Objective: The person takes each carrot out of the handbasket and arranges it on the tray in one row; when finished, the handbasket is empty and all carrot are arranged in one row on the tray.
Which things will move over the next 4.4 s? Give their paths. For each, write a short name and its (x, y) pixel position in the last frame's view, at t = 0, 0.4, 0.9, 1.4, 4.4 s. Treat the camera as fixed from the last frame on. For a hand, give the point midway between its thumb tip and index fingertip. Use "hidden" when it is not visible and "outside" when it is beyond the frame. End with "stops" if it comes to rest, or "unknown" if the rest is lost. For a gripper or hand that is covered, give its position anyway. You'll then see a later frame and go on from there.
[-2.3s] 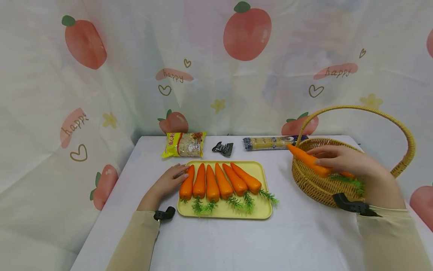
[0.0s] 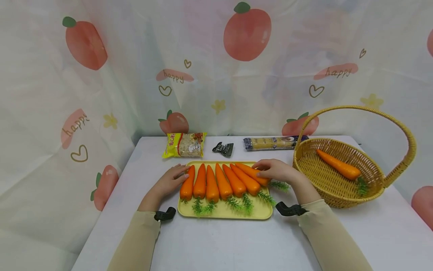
right hand: (261, 171) (261, 171) (266, 165) (286, 156) unknown

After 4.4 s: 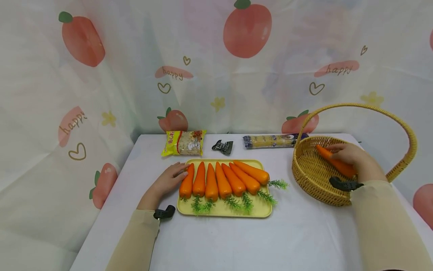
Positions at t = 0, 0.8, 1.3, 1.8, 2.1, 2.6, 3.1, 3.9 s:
orange carrot with green leaves: hidden (333, 157) (332, 154) (334, 156) (324, 160) (291, 160) (261, 159) hidden

